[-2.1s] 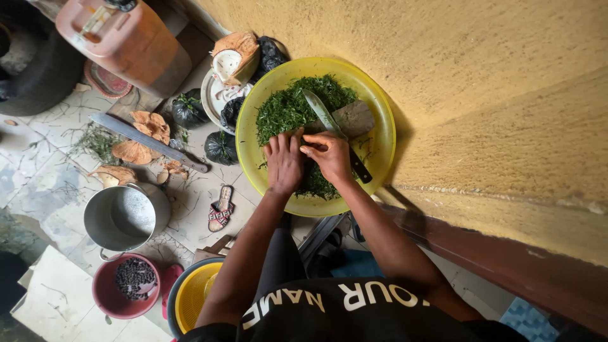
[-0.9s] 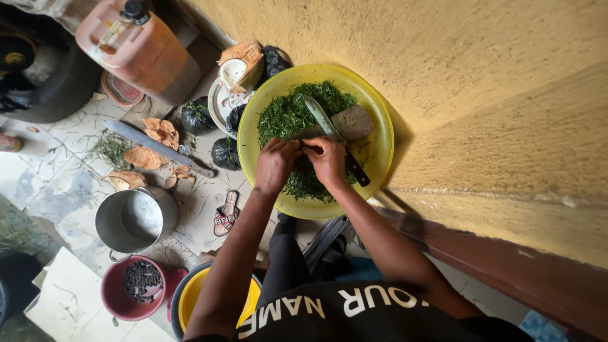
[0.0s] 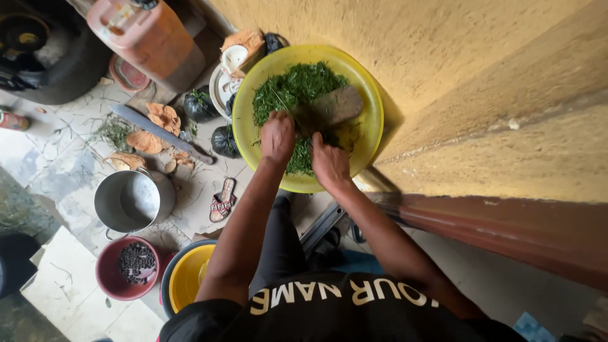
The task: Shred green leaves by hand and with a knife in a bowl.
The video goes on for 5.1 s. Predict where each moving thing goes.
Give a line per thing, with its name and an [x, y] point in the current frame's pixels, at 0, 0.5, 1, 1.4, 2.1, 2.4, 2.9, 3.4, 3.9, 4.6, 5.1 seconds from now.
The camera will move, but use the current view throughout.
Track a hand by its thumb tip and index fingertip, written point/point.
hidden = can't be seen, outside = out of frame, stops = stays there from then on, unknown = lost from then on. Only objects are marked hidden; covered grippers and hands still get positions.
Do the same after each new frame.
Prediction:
black-handled kitchen knife: [304, 126] [305, 138] [302, 124] [303, 125] [300, 123] [302, 127] [305, 135] [305, 139] [306, 135] [303, 138] [303, 143]
right hand: [320, 150]/[320, 140] [316, 164]/[324, 156] [315, 153]/[317, 151] [312, 151]/[317, 150] [312, 144]/[312, 158] [311, 154]/[313, 149] [317, 162]/[318, 158] [312, 163]/[317, 158] [322, 162]/[322, 153] [305, 160]/[314, 157] [300, 164]/[310, 157]

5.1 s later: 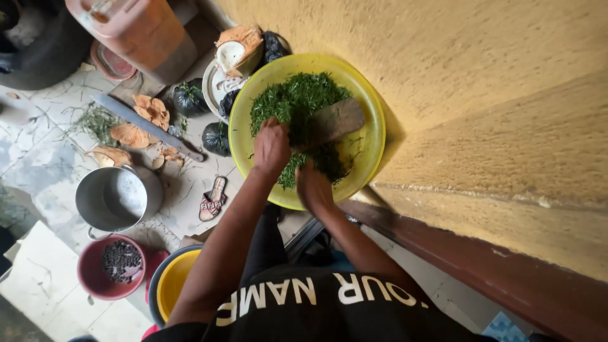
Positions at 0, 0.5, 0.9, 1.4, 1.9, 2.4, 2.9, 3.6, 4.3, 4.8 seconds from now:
black-handled kitchen knife: [300, 150] [299, 138] [301, 147] [300, 147] [297, 140] [299, 151] [298, 139] [297, 141] [297, 141] [297, 154]
right hand: [297, 172]/[308, 165] [308, 167]/[311, 164] [312, 178]/[314, 169] [302, 171]/[311, 170] [309, 171]/[311, 162] [301, 177]/[306, 177] [308, 168]/[311, 162] [308, 171]/[309, 159] [307, 168]/[312, 163] [299, 179]/[305, 178]

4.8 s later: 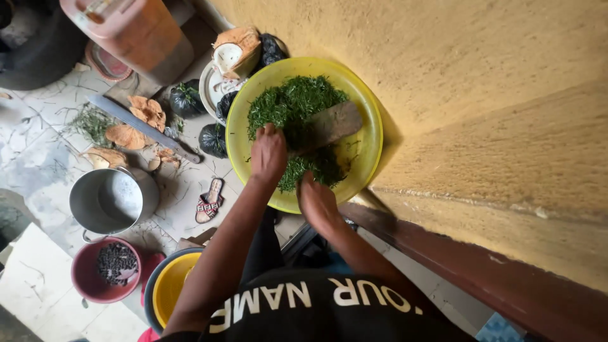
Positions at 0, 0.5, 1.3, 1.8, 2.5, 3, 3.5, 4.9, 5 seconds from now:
black-handled kitchen knife: [297, 157] [293, 138] [303, 134] [297, 111] [334, 123] [339, 129] stops
small bundle of green leaves: [283, 134] [283, 135] [280, 136] [287, 139] [288, 139] [282, 141] stops
left hand: [273, 151]/[276, 140] [275, 147]/[278, 137] [279, 149]/[278, 138] [284, 148]/[278, 133] [280, 147]/[278, 134] [278, 144]/[281, 133] [281, 140]/[285, 141] [283, 145]/[282, 138] [283, 149]/[284, 137]
right hand: [299, 183]/[305, 181] [302, 163]/[306, 161] [307, 156]/[316, 154] [288, 142]/[294, 141] [324, 154]/[332, 148] [338, 158]/[355, 146] [292, 153]/[297, 138] [337, 149]/[341, 141] [337, 156]/[354, 142]

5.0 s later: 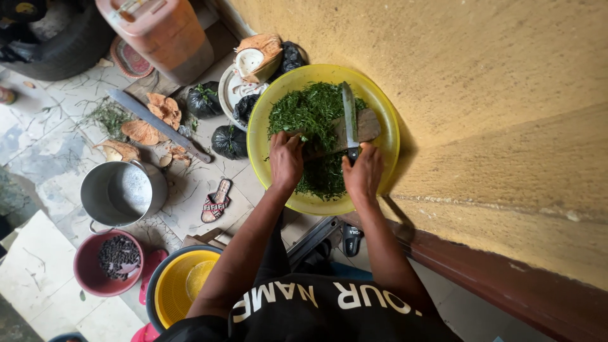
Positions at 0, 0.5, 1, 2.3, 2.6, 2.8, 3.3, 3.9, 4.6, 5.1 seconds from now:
black-handled kitchen knife: [351, 131] [316, 117] [305, 111] [307, 136] [308, 150] [308, 149] [306, 139] [308, 151] [306, 147] [307, 139]
right hand: [347, 157]/[365, 145] [311, 143]/[314, 135] [304, 139]/[306, 134] [319, 170]/[322, 169] [317, 176]/[320, 172] [321, 172]/[323, 167] [318, 172]/[321, 169] [319, 184]/[322, 173] [318, 180]/[321, 170] [318, 165]/[320, 160]

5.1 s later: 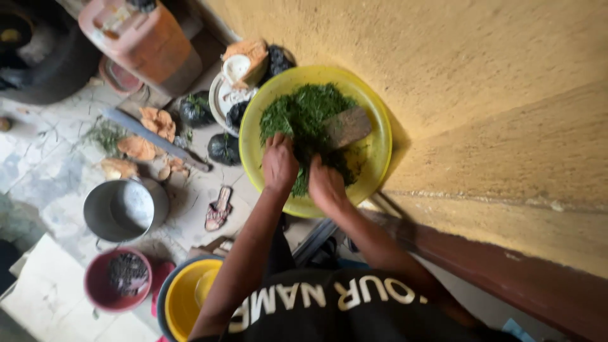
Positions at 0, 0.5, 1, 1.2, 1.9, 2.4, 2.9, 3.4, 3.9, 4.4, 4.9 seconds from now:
black-handled kitchen knife: [301, 144] [301, 157] [301, 151] [299, 156] [300, 151] [304, 166] [296, 155] [309, 155] [341, 144] [331, 152] [331, 152]
small bundle of green leaves: [292, 142] [292, 142] [290, 144] [290, 144] [290, 145] [289, 145] [287, 146] [286, 144] [288, 150] [291, 156] [288, 149]
left hand: [287, 152]/[292, 144] [285, 154]/[291, 143] [285, 155]/[289, 142] [285, 154]/[290, 144] [285, 152]/[289, 146] [285, 158]/[286, 147] [282, 157]/[284, 146] [285, 152]/[285, 148] [284, 155]/[287, 152] [294, 163]/[292, 160] [284, 154]/[285, 151]
right hand: [315, 170]/[317, 164] [317, 186]/[319, 178] [317, 175]/[320, 170] [317, 182]/[319, 175] [319, 181]/[319, 167] [317, 181]/[322, 176] [314, 178]/[317, 168] [314, 172]/[327, 170] [349, 161]/[361, 146] [307, 139]/[303, 132] [340, 135]/[338, 129]

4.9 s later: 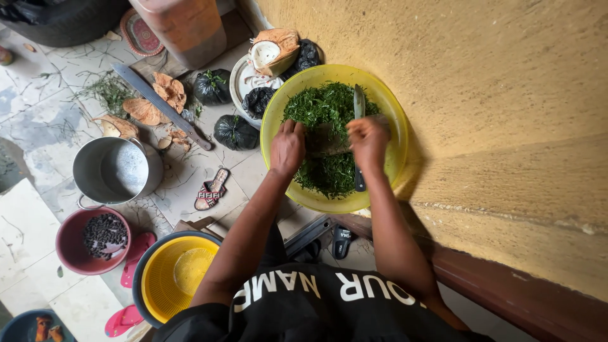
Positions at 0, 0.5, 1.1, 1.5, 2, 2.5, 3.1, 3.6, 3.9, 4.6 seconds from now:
small bundle of green leaves: [303, 131] [302, 131] [301, 131] [301, 131] [300, 132] [301, 131] [317, 137] [329, 134] [331, 136] [333, 132]
left hand: [299, 135]/[300, 132] [298, 135]/[299, 131] [297, 138]/[299, 132] [298, 139]/[300, 134] [300, 133]/[299, 129] [299, 132]/[297, 129] [312, 129]/[310, 128] [325, 132]/[327, 131] [326, 133]/[330, 132] [329, 136]/[327, 137]
right hand: [355, 128]/[354, 122] [349, 118]/[348, 113] [346, 114]/[347, 110] [345, 101]/[349, 101] [336, 135]/[338, 132] [327, 133]/[331, 131] [323, 136]/[326, 132] [333, 136]/[337, 128] [337, 135]/[339, 130] [338, 138]/[341, 129]

